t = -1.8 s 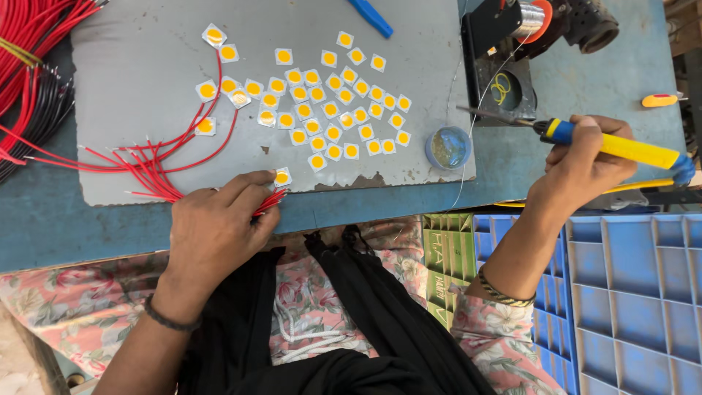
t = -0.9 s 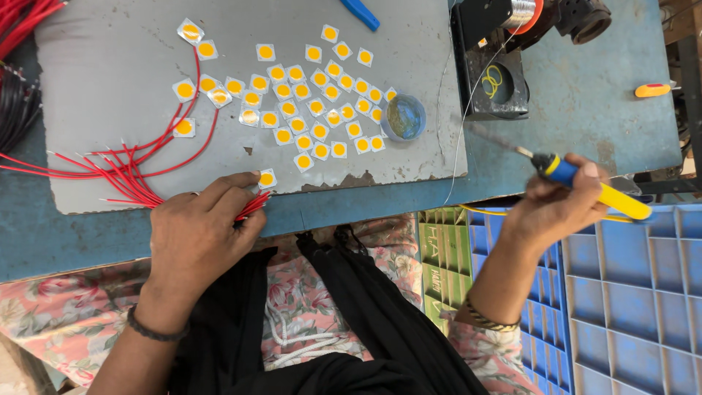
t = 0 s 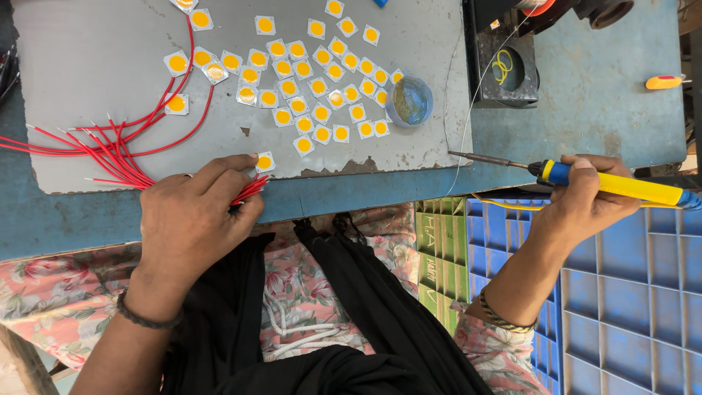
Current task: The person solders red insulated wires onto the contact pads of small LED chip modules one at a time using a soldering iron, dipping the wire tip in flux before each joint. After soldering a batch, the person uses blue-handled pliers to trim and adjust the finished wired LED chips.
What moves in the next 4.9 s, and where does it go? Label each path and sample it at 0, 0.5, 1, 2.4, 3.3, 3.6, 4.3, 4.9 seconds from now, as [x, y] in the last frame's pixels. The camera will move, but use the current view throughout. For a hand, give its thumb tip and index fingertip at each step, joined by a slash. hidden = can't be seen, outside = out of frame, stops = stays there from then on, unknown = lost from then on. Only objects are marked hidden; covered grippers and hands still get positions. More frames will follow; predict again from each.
yellow and blue soldering iron: [581, 179] [580, 177] [576, 179] [478, 175] [392, 171] [400, 170] [397, 178] [436, 157]
right hand: [586, 165]/[575, 167] [580, 165]/[574, 165] [576, 169]/[572, 168] [490, 166]/[499, 163] [381, 161]/[382, 156] [387, 159]/[386, 154] [375, 173]/[376, 164] [430, 155]/[424, 134]

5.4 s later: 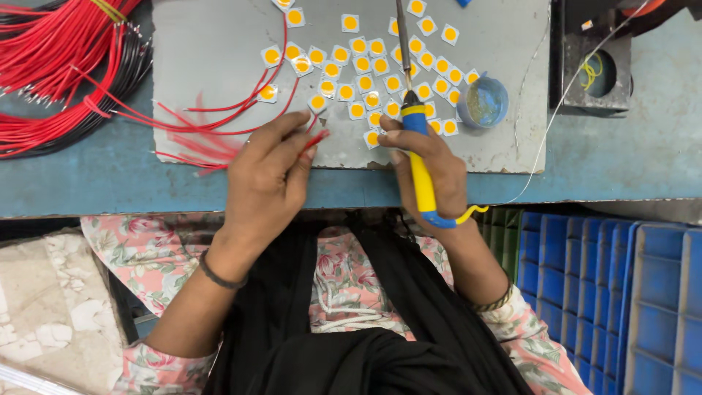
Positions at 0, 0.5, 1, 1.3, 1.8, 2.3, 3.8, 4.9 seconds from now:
yellow and blue soldering iron: [415, 123] [394, 119] [398, 126] [398, 123] [400, 121] [400, 122] [528, 166] [485, 192]
small bunch of red wires: [233, 159] [257, 147] [269, 144] [266, 140] [259, 139] [260, 139] [269, 131] [262, 128]
square yellow LED chip: [318, 103] [333, 115] stops
square yellow LED chip: [373, 139] [365, 154] [361, 156] stops
left hand: [311, 146]/[309, 130] [332, 173]/[333, 159] [335, 177]/[333, 163] [338, 166]/[339, 150] [336, 158]/[334, 144] [342, 166]/[336, 158] [338, 169]/[354, 151] [330, 171]/[350, 152]
right hand: [398, 152]/[395, 138] [365, 158]/[374, 133] [367, 161]/[378, 134] [368, 159]/[379, 135] [369, 160]/[383, 134] [370, 162]/[384, 135] [543, 184]/[537, 153] [484, 186]/[478, 177]

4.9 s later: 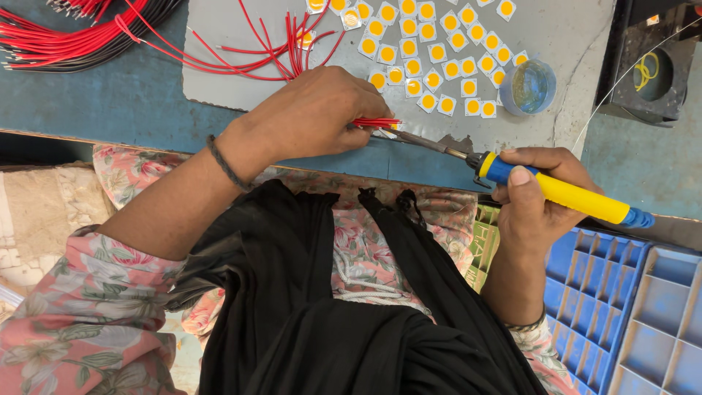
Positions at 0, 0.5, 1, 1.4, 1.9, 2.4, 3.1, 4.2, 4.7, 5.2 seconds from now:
yellow and blue soldering iron: [521, 178] [523, 181] [523, 172] [529, 174] [520, 171] [528, 171] [534, 169] [539, 169] [570, 170] [542, 163]
small bunch of red wires: [296, 77] [298, 72] [300, 71] [300, 72] [301, 71] [302, 71] [302, 71] [305, 70] [313, 90] [312, 100]
left hand: [360, 133]/[384, 117] [360, 133]/[378, 119] [363, 133]/[375, 121] [364, 135]/[380, 120] [363, 135]/[369, 121] [364, 137]/[371, 122] [362, 134]/[369, 121] [362, 141]/[374, 122] [364, 143]/[371, 130] [368, 150]/[369, 130]
right hand: [523, 170]/[515, 162] [518, 166]/[514, 163] [522, 159]/[515, 156] [531, 162]/[523, 159] [519, 157]/[515, 154] [530, 159]/[524, 154] [538, 156]/[531, 153] [549, 158]/[540, 155] [588, 163]/[571, 158] [545, 158]/[537, 150]

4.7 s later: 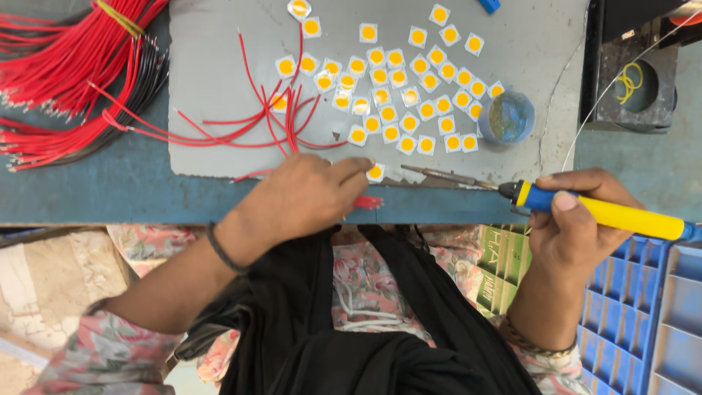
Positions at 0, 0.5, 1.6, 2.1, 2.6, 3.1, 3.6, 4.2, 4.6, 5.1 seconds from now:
yellow and blue soldering iron: [554, 203] [523, 202] [508, 213] [508, 210] [525, 204] [515, 203] [520, 201] [522, 205] [529, 202] [523, 206]
left hand: [348, 194]/[353, 182] [353, 198]/[351, 181] [357, 207]/[352, 184] [358, 205]/[350, 187] [359, 207]/[352, 186] [359, 208]/[352, 184] [358, 207]/[351, 184] [356, 196]/[346, 189] [357, 200]/[349, 190] [357, 202]/[348, 192]
right hand: [570, 197]/[554, 190] [524, 199]/[517, 187] [491, 204]/[493, 188] [489, 202]/[492, 186] [507, 194]/[506, 180] [498, 191]/[496, 183] [505, 190]/[503, 182] [509, 194]/[505, 186] [518, 191]/[513, 183] [514, 194]/[509, 186]

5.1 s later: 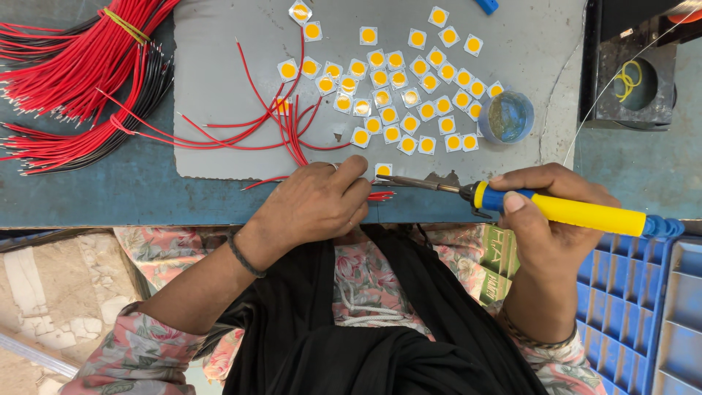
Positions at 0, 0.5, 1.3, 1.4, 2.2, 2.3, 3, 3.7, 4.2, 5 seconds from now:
yellow and blue soldering iron: [522, 204] [516, 205] [523, 206] [521, 205] [512, 215] [523, 214] [543, 205] [406, 100] [419, 128] [415, 133]
small bunch of red wires: [302, 162] [301, 164] [302, 163] [302, 164] [302, 164] [302, 165] [297, 164] [216, 161] [206, 155] [260, 162]
square yellow LED chip: [360, 137] [360, 137] [360, 137] [360, 137] [360, 137] [360, 137] [360, 137] [369, 136] [379, 156] [375, 167]
square yellow LED chip: [384, 171] [384, 171] [384, 171] [384, 171] [384, 171] [384, 171] [384, 171] [308, 126] [339, 146] [320, 137]
left hand: [359, 202]/[350, 192] [360, 200]/[350, 193] [360, 201]/[352, 191] [361, 201]/[352, 191] [361, 202]/[352, 194] [362, 202]/[352, 193] [359, 204]/[349, 194] [299, 157]/[292, 145] [278, 126]/[276, 111] [342, 182]/[342, 169]
right hand: [513, 192]/[508, 184] [506, 193]/[501, 185] [508, 199]/[506, 189] [508, 199]/[506, 191] [491, 205]/[493, 195] [501, 208]/[503, 195] [543, 197]/[536, 180] [397, 147]/[394, 115] [396, 168]/[400, 146] [383, 177]/[396, 146]

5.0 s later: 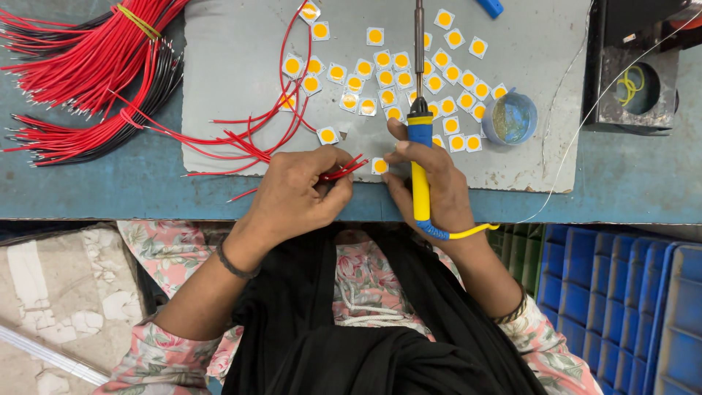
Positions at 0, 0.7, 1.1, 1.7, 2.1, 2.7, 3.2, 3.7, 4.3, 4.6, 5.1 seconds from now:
yellow and blue soldering iron: [420, 132] [491, 161] [542, 204] [511, 202] [511, 205] [510, 205] [505, 211] [530, 198] [479, 132] [443, 139] [423, 129]
square yellow LED chip: [380, 166] [380, 168] [380, 168] [380, 168] [380, 168] [380, 168] [380, 168] [380, 168] [362, 108] [368, 106] [368, 106]
square yellow LED chip: [408, 144] [408, 144] [408, 144] [408, 144] [408, 144] [408, 144] [408, 144] [408, 144] [408, 144] [383, 161] [380, 164]
left hand: [347, 179]/[347, 166] [355, 182]/[346, 175] [353, 185]/[344, 179] [354, 187]/[343, 181] [354, 187]/[343, 181] [355, 187]/[342, 181] [354, 186]/[343, 182] [356, 187]/[343, 183] [346, 154]/[341, 135] [337, 158]/[336, 142] [355, 173]/[352, 163]
right hand: [388, 175]/[402, 144] [489, 186]/[506, 142] [559, 198]/[547, 188] [508, 190]/[503, 185] [497, 193]/[494, 187] [498, 193]/[495, 186] [486, 199]/[487, 192] [523, 185]/[515, 183] [460, 157]/[468, 130] [409, 169]/[424, 144] [387, 171]/[403, 140]

